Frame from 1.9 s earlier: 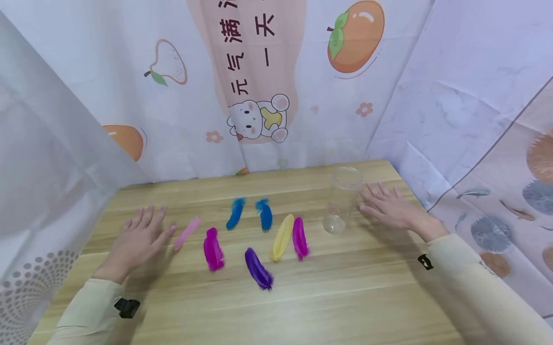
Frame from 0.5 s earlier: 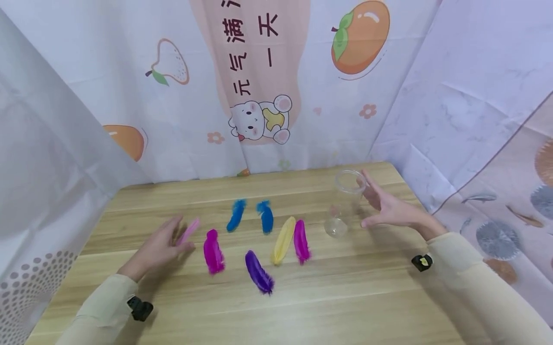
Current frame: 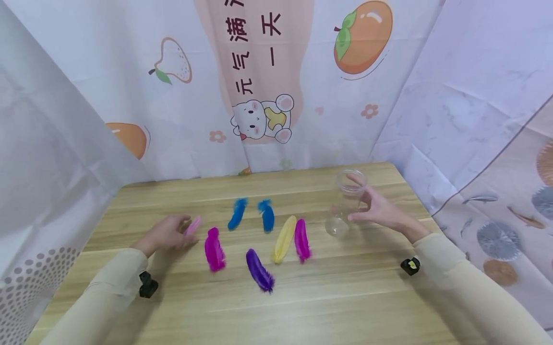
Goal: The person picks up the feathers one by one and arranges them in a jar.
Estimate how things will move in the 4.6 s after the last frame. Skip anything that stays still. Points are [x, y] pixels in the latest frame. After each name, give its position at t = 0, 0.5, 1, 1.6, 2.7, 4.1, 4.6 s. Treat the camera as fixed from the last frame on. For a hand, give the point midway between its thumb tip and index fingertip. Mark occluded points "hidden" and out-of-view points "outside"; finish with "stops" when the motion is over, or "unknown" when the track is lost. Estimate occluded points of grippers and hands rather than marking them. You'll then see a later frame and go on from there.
light pink feather: [193, 228] [196, 232] [199, 232] [201, 236] [198, 218] [216, 207] [233, 207]
left hand: [189, 231] [190, 237] [191, 239] [192, 240] [192, 224] [211, 214] [228, 217]

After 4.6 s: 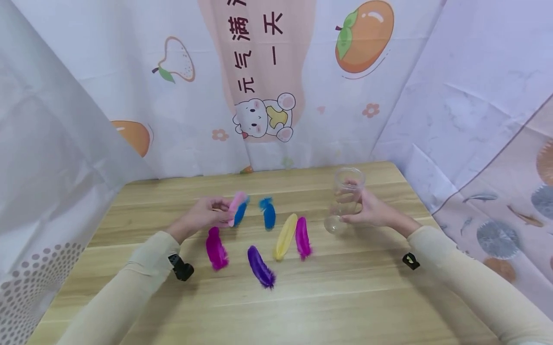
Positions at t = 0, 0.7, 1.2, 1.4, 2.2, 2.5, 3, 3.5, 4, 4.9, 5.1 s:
light pink feather: [235, 205] [256, 201] [277, 190] [287, 182] [299, 181] [303, 178] [317, 173] [323, 169] [334, 162] [348, 148] [348, 148]
left hand: [230, 214] [255, 207] [275, 201] [287, 193] [298, 191] [303, 187] [319, 181] [326, 177] [336, 170] [350, 159] [349, 158]

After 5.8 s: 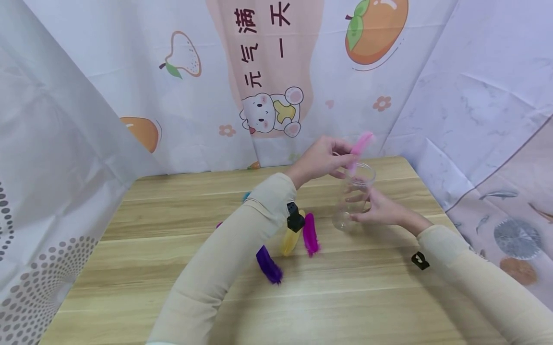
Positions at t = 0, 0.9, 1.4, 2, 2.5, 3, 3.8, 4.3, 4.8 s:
light pink feather: [358, 151] [365, 157] [365, 162] [345, 211] stops
left hand: [359, 159] [367, 164] [367, 167] [363, 165] [359, 161] [348, 174] [321, 216] [318, 224] [314, 228]

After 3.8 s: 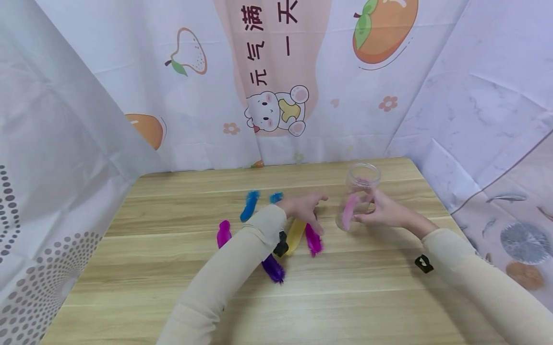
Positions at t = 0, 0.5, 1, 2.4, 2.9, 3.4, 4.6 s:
magenta feather: [313, 237] [313, 237] [314, 233] [313, 235] [314, 236] [314, 236] [321, 222]
left hand: [326, 216] [322, 224] [317, 228] [314, 234] [318, 233] [320, 232] [323, 212]

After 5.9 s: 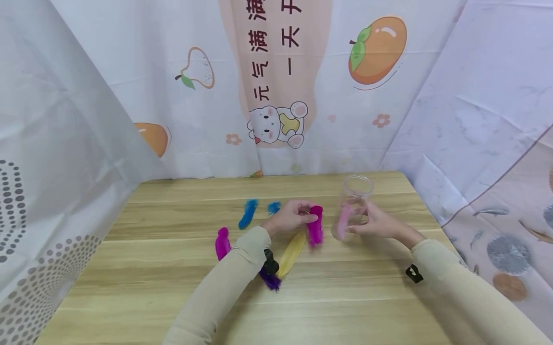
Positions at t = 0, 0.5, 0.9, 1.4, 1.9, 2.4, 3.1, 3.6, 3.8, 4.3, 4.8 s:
magenta feather: [315, 225] [316, 227] [316, 225] [319, 221] [325, 217] [331, 209] [339, 195] [347, 183] [349, 179] [357, 172] [356, 167]
left hand: [318, 216] [318, 217] [318, 213] [322, 209] [328, 204] [334, 196] [343, 182] [351, 170] [354, 164] [359, 159] [360, 152]

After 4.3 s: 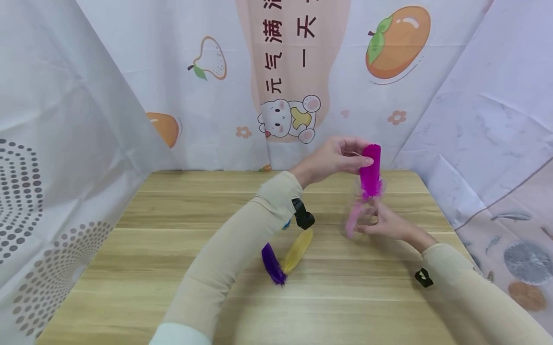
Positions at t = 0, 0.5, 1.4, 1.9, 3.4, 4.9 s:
magenta feather: [371, 170] [369, 165] [373, 169] [374, 172] [352, 220] [352, 220]
left hand: [375, 157] [376, 150] [384, 156] [383, 159] [374, 164] [304, 167]

